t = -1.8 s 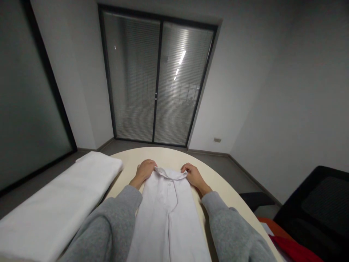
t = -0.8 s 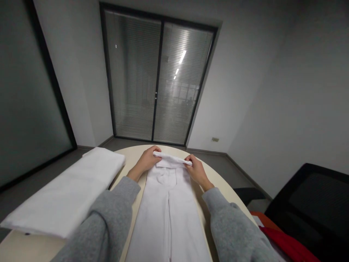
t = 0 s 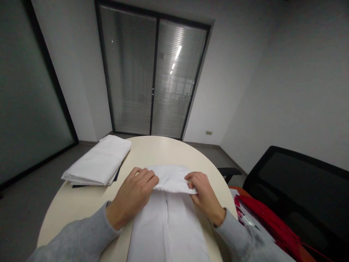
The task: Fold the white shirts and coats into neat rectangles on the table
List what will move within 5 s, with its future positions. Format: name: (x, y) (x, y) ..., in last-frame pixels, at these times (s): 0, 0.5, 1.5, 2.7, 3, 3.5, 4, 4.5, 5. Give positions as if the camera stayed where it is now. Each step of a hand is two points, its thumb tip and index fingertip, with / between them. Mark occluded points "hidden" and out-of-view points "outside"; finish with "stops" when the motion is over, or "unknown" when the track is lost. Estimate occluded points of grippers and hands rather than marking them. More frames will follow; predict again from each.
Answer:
white shirt: (168, 211) (167, 230) (160, 242) (164, 241) (164, 238) (158, 199) (156, 205) (163, 204) (162, 204)
left hand: (150, 185)/(155, 188) (153, 261)/(157, 261) (162, 206)/(165, 189) (158, 198)/(160, 178) (154, 189)/(156, 182) (171, 235)/(173, 208) (158, 232)/(165, 208) (157, 206)/(162, 200) (167, 197)/(170, 184)
right hand: (195, 195)/(191, 191) outside (169, 235)/(163, 209) (173, 194)/(173, 184) (174, 190)/(174, 186) (172, 186)/(171, 185) (176, 231)/(169, 226) (179, 231)/(168, 221) (159, 210)/(160, 188)

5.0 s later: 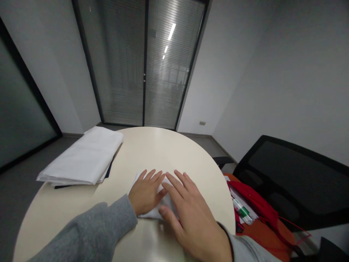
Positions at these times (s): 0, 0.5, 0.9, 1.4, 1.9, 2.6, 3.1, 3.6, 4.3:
white shirt: (161, 200) (152, 199) (151, 194) (156, 189) (161, 181) (160, 184) stops
left hand: (165, 191)/(168, 178) (155, 183)/(157, 173) (148, 180)/(148, 164) (149, 184)/(148, 167) (141, 183)/(150, 168) (141, 171)/(138, 161) (140, 173)/(139, 163) stops
right hand: (159, 210)/(158, 186) (156, 187)/(157, 174) (160, 183)/(161, 174) (168, 171)/(168, 167) (175, 169)/(176, 171) (170, 175)/(174, 178) stops

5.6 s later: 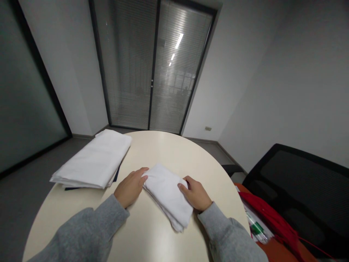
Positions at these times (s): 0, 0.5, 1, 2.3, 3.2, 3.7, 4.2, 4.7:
white shirt: (168, 195) (200, 163) (202, 159) (208, 160) stops
white coat: (95, 159) (95, 159) (95, 159) (167, 175) (157, 184) (160, 195) (160, 191) (158, 194)
right hand: (181, 184)/(182, 185) (207, 159)/(214, 155) (189, 152)/(193, 148) (188, 163)/(173, 164) (179, 186)/(184, 171) (200, 191)/(199, 187) (177, 169)/(180, 159) (179, 167)/(181, 159)

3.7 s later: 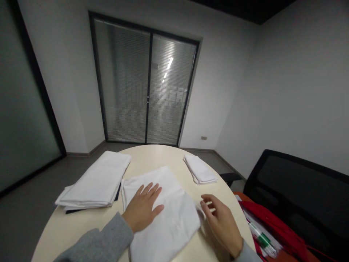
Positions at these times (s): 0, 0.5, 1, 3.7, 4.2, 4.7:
white coat: (162, 211) (162, 207) (161, 210) (169, 199) (163, 197) (166, 210)
left hand: (162, 206)/(162, 190) (145, 180)/(146, 169) (141, 181)/(137, 169) (167, 174)/(170, 169) (164, 160)/(167, 157) (171, 198)/(171, 183)
right hand: (200, 202)/(199, 199) (177, 182)/(179, 172) (178, 180)/(180, 172) unknown

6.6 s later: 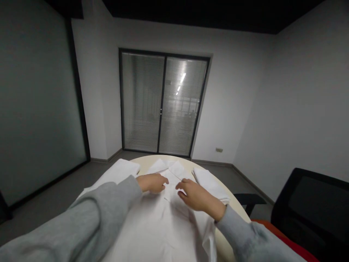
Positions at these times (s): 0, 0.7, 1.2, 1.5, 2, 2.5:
white coat: (165, 215) (166, 199) (164, 205) (161, 213) (163, 232) (162, 219)
left hand: (164, 188)/(168, 183) (149, 166)/(148, 161) (158, 208)/(163, 195) outside/(163, 245) outside/(160, 245) outside/(162, 245)
right hand: (181, 192)/(177, 189) (182, 176)/(185, 175) (182, 202)/(178, 190) outside/(175, 253) outside outside/(193, 246)

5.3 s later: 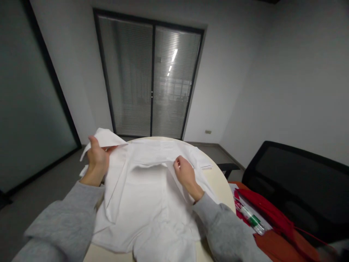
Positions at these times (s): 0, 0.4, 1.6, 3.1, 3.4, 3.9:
white coat: (155, 195) (163, 191) (162, 190) (163, 193) (163, 192) (162, 189)
right hand: (177, 162)/(176, 164) (245, 179)/(248, 176) (190, 189)/(189, 178) (224, 185)/(222, 179) (225, 183)/(224, 182) (190, 185)/(187, 183)

